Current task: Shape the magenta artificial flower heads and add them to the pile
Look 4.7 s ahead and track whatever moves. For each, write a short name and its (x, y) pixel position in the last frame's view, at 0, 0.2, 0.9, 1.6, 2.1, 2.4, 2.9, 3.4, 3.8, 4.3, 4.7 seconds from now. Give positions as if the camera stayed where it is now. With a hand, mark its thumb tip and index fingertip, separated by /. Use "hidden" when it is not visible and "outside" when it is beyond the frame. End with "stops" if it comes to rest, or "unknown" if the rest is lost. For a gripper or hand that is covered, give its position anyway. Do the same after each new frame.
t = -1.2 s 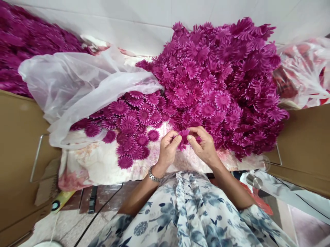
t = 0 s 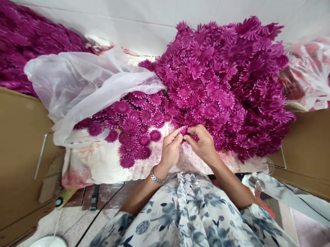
magenta artificial flower head stack: (185, 132) (184, 133) (182, 132) (186, 134) (186, 138) (184, 138) (187, 138) (187, 138) (188, 138) (190, 142) (187, 135)
left hand: (185, 134)/(185, 127) (187, 138)/(186, 128) (179, 132)/(175, 130) (187, 137)/(187, 129) (187, 140)/(187, 129) (182, 136)/(182, 137) (184, 138)/(185, 137) (184, 139)/(183, 142) (185, 139)/(186, 139) (191, 142)/(193, 142) (186, 137)/(182, 137)
right hand: (186, 135)/(188, 136) (187, 135)/(187, 136) (248, 95)/(249, 93) (191, 135)/(191, 138) (190, 138)/(192, 139) (184, 148)/(186, 132) (190, 137)/(190, 137) (187, 140)/(187, 137) (190, 138)/(191, 141) (190, 137)/(197, 146) (195, 139)/(195, 140)

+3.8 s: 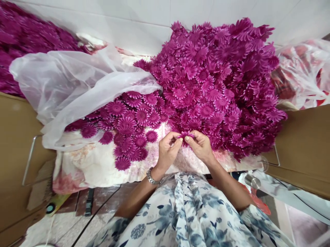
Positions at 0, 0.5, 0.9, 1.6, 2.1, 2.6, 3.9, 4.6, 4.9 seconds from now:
left hand: (181, 139)/(182, 139) (187, 142)/(189, 142) (182, 138)/(178, 137) (180, 136)/(178, 134) (180, 137)/(181, 135) (185, 140)/(188, 137) (211, 91)/(214, 87) (121, 134)/(122, 132) (148, 119)/(144, 118)
right hand: (186, 138)/(187, 141) (186, 137)/(193, 146) (191, 139)/(192, 140) (206, 116)/(209, 109) (187, 137)/(190, 136) (186, 137)/(189, 143) (240, 97)/(248, 84) (185, 145)/(182, 145) (176, 150)/(175, 151)

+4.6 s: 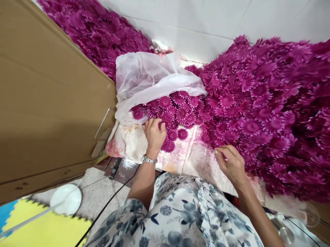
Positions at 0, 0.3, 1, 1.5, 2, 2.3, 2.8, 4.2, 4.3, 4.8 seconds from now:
magenta artificial flower head stack: hidden hidden (216, 151) (213, 155) (221, 158) (224, 160) hidden (210, 151) (210, 150) (225, 133)
left hand: (163, 124)/(164, 122) (187, 117)/(183, 116) (212, 152)/(215, 153) (208, 160)/(213, 155) (217, 162)/(222, 160) (225, 159)/(226, 159) (210, 133)/(227, 139) (209, 138)/(219, 147) (210, 137)/(219, 146) (220, 127)/(225, 133)
right hand: (217, 152)/(214, 151) (206, 155)/(204, 155) (221, 157)/(219, 155) (300, 208)/(315, 205) (285, 197)/(285, 201) (316, 216)/(309, 218) (208, 168)/(208, 154) (212, 161)/(208, 158) (210, 160)/(206, 157) (234, 131)/(230, 118)

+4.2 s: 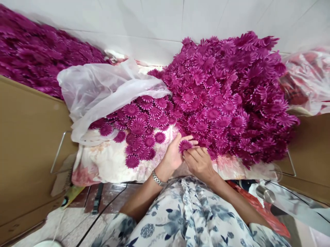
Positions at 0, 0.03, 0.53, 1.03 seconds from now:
magenta artificial flower head stack: (185, 146) (185, 145) (189, 125) hidden
left hand: (182, 134)/(192, 140) (181, 132)/(191, 139) (184, 121)/(190, 126) (174, 116)/(184, 108)
right hand: (188, 154)/(185, 153) (187, 155)/(183, 153) (194, 122)/(190, 111) (181, 129)/(178, 110)

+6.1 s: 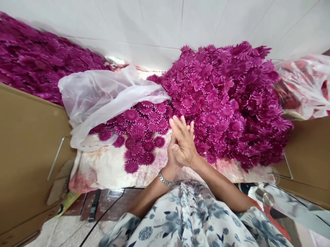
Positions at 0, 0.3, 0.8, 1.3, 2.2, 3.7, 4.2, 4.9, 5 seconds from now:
magenta artificial flower head stack: hidden (179, 141) (190, 138) (189, 138) (192, 139) (194, 148) (195, 140) (193, 144) (193, 144)
left hand: (176, 134)/(185, 130) (171, 128)/(179, 130) (174, 126)/(184, 127) (186, 136)/(187, 130) (199, 137)/(195, 135) (197, 147)/(195, 147) (194, 140)/(192, 141) (192, 143)/(190, 144) (195, 145)/(195, 145)
right hand: (171, 148)/(171, 121) (190, 134)/(184, 120) (192, 142)/(188, 135) (195, 141)/(196, 129) (203, 143)/(201, 141) (191, 147)/(193, 149) (212, 133)/(214, 128) (194, 146)/(195, 144) (191, 147)/(194, 150)

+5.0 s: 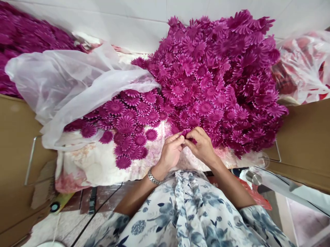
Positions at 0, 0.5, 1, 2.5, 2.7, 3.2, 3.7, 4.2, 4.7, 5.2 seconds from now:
magenta artificial flower head stack: (186, 136) (181, 134) (188, 134) (183, 138) (184, 137) (187, 133) (181, 141) (184, 142) (181, 143) (184, 145)
left hand: (187, 137)/(187, 137) (182, 134)/(180, 134) (192, 138)/(193, 135) (185, 136)/(183, 137) (184, 134)/(185, 135) (190, 132)/(189, 129) (182, 133)/(181, 134) (186, 137)/(186, 136) (184, 138)/(184, 130) (191, 143)/(192, 143)
right hand: (184, 139)/(187, 142) (223, 108)/(224, 102) (188, 138)/(191, 140) (201, 127)/(200, 130) (251, 100)/(245, 103) (196, 130)/(193, 132) (197, 130)/(196, 135) (193, 132)/(192, 140) (193, 135)/(195, 137) (186, 140)/(193, 144)

